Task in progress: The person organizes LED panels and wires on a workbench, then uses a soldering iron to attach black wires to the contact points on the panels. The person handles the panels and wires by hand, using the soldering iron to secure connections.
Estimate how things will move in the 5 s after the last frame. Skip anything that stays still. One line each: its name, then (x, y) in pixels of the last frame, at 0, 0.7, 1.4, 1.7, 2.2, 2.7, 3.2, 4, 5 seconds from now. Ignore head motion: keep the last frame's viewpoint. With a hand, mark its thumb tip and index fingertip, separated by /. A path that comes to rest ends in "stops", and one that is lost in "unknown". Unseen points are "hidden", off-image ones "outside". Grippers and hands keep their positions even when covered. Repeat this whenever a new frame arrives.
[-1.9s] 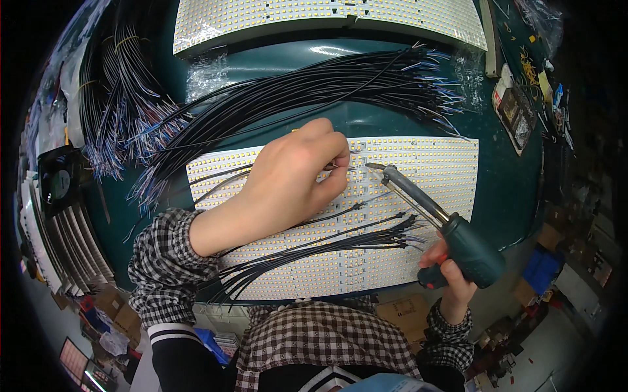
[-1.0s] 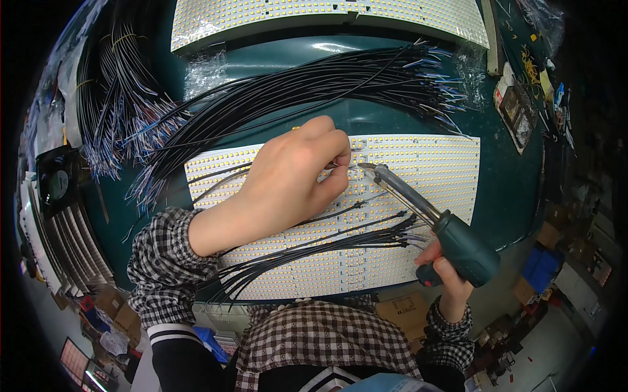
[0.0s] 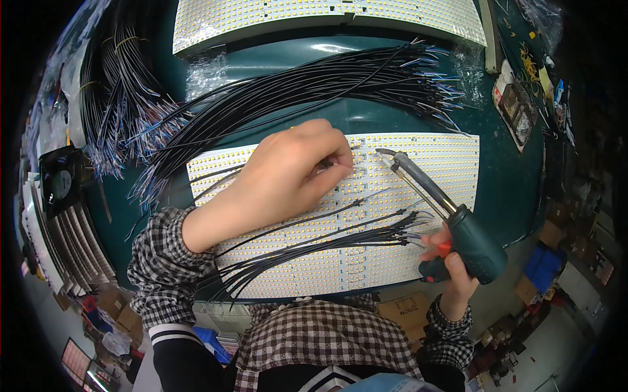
green soldering gun: (452, 220) (446, 225) (440, 222) (439, 222) (450, 223) (465, 224) (476, 224) (476, 224) (441, 236)
black wire: (297, 222) (297, 222) (297, 222) (297, 222) (297, 222) (297, 222) (326, 213) hidden (331, 180)
left hand: (338, 170)/(340, 161) (340, 165)/(340, 159) (340, 165)/(339, 161) (341, 166)/(339, 162) (342, 167)/(338, 160) (331, 202)/(339, 188) (331, 215)/(333, 205) (336, 182)/(332, 176) (340, 178)/(336, 174)
right hand: (451, 255)/(447, 218) (439, 262)/(437, 226) (430, 259)/(433, 234) (427, 258)/(431, 239) (445, 259)/(442, 223) (463, 259)/(456, 224) (469, 261)/(467, 224) (471, 260)/(464, 225) (435, 272)/(428, 252)

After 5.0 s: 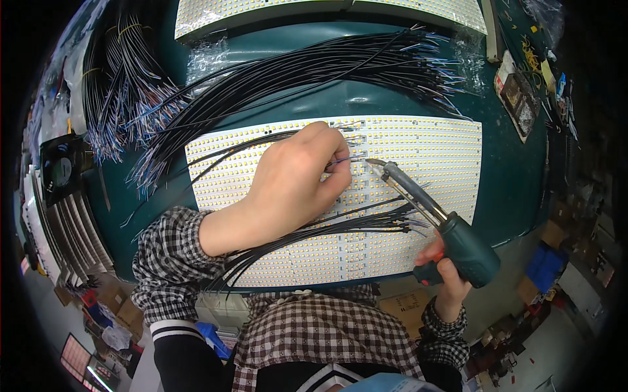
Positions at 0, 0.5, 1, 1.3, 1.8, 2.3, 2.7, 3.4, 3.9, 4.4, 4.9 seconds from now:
green soldering gun: (444, 225) (439, 222) (441, 224) (448, 222) (460, 217) (453, 221) (445, 222) (437, 222) (444, 222) (463, 222) (480, 227)
black wire: (332, 164) (331, 163) (331, 163) (330, 164) (328, 164) (326, 163) (328, 162) (328, 162) (328, 162) (246, 193) (246, 193)
right hand: (438, 263)/(431, 242) (428, 259)/(424, 248) (435, 259)/(434, 224) (442, 257)/(439, 222) (456, 254)/(450, 217) (445, 260)/(443, 222) (437, 261)/(436, 224) (430, 257)/(431, 224) (436, 258)/(435, 223) (455, 259)/(452, 224) (471, 263)/(467, 225)

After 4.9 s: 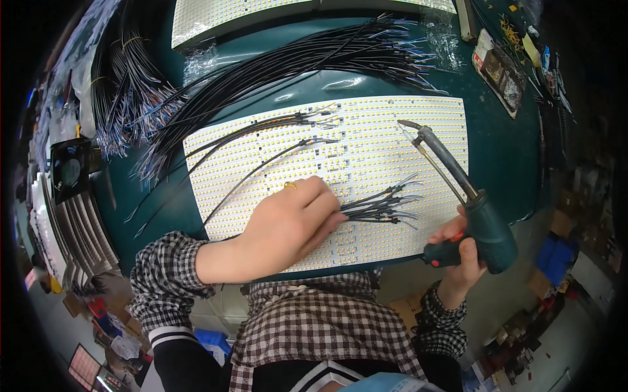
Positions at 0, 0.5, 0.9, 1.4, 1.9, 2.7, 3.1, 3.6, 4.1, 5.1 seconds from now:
green soldering gun: (474, 203) (480, 200) (481, 196) (475, 198) (453, 206) (438, 214) (439, 213) (438, 214) (436, 215) (429, 215)
black wire: (345, 205) (344, 203) (298, 185) (228, 204) (310, 168) (313, 167) (314, 168) (314, 169) (314, 168) hidden
left hand: (332, 221)/(331, 213) (333, 209)/(327, 201) (288, 190)/(283, 183) (326, 172)/(320, 164) (319, 163)/(316, 157) stops
right hand: (468, 241)/(461, 204) (474, 240)/(468, 200) (472, 237)/(468, 196) (470, 240)/(460, 201) (448, 245)/(443, 210) (431, 251)/(429, 217) (432, 252)/(431, 214) (432, 251)/(431, 214) (430, 252)/(426, 223) (419, 253)/(417, 239)

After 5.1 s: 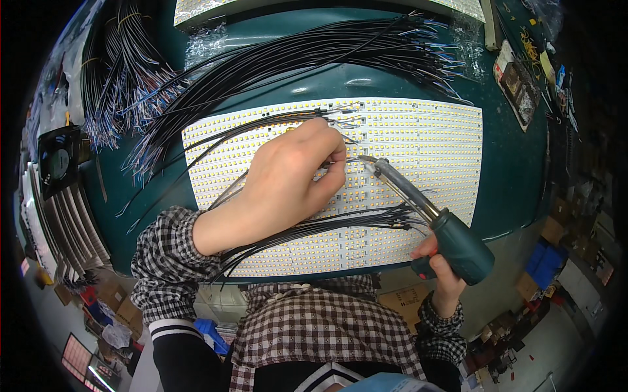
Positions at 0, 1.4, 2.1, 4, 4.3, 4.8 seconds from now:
green soldering gun: (439, 221) (451, 220) (449, 222) (445, 222) (463, 224) (481, 228)
black wire: hidden (348, 161) (329, 161) (331, 161) (250, 186) (250, 186)
right hand: (427, 259)/(425, 245) (444, 256)/(441, 219) (438, 259)/(434, 230) (433, 258)/(427, 235) (455, 259)/(452, 223) (472, 264)/(468, 225)

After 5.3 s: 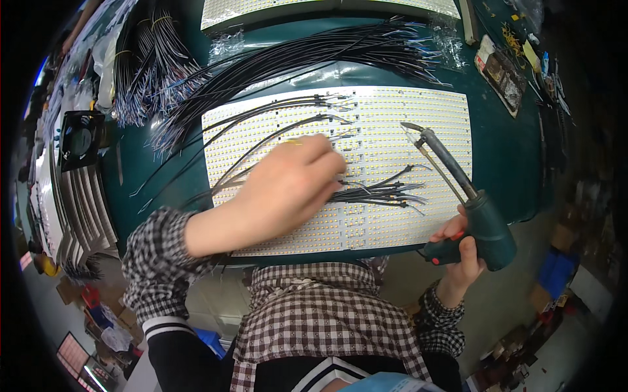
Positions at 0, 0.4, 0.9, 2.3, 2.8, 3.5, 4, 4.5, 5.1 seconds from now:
green soldering gun: (474, 203) (476, 208) (468, 211) (436, 217) (436, 217) (437, 217) (433, 217) (431, 217) (436, 216)
black wire: (341, 182) (255, 179) (241, 183) (249, 170) stops
left hand: (331, 185)/(334, 174) (348, 181)/(347, 173) (331, 157)/(330, 152) (339, 159)/(336, 154) stops
right hand: (465, 240)/(463, 203) (469, 247)/(462, 209) (459, 250)/(454, 211) (429, 251)/(423, 236) (428, 249)/(425, 237) (431, 249)/(425, 237) (426, 250)/(423, 238) (415, 252)/(422, 230) (428, 248)/(424, 236)

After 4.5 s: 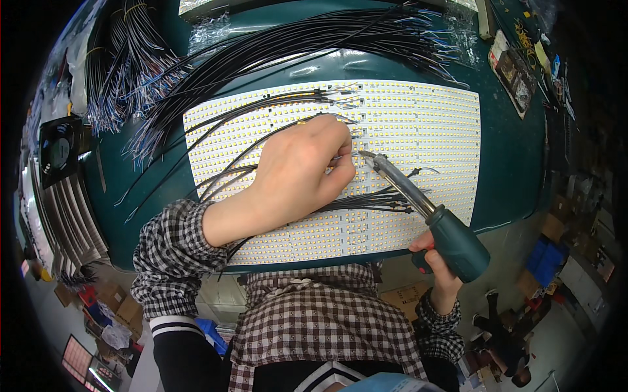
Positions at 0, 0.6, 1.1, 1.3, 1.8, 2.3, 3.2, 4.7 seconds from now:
green soldering gun: (435, 219) (441, 218) (449, 218) (449, 219) (444, 219) (429, 214) (438, 222) (430, 220)
right hand: (417, 253)/(425, 231) (431, 252)/(426, 237) (441, 252)/(438, 218) (441, 253)/(438, 218) (435, 252)/(428, 235) (415, 250)/(422, 231) (424, 251)/(426, 240) (415, 254)/(418, 241)

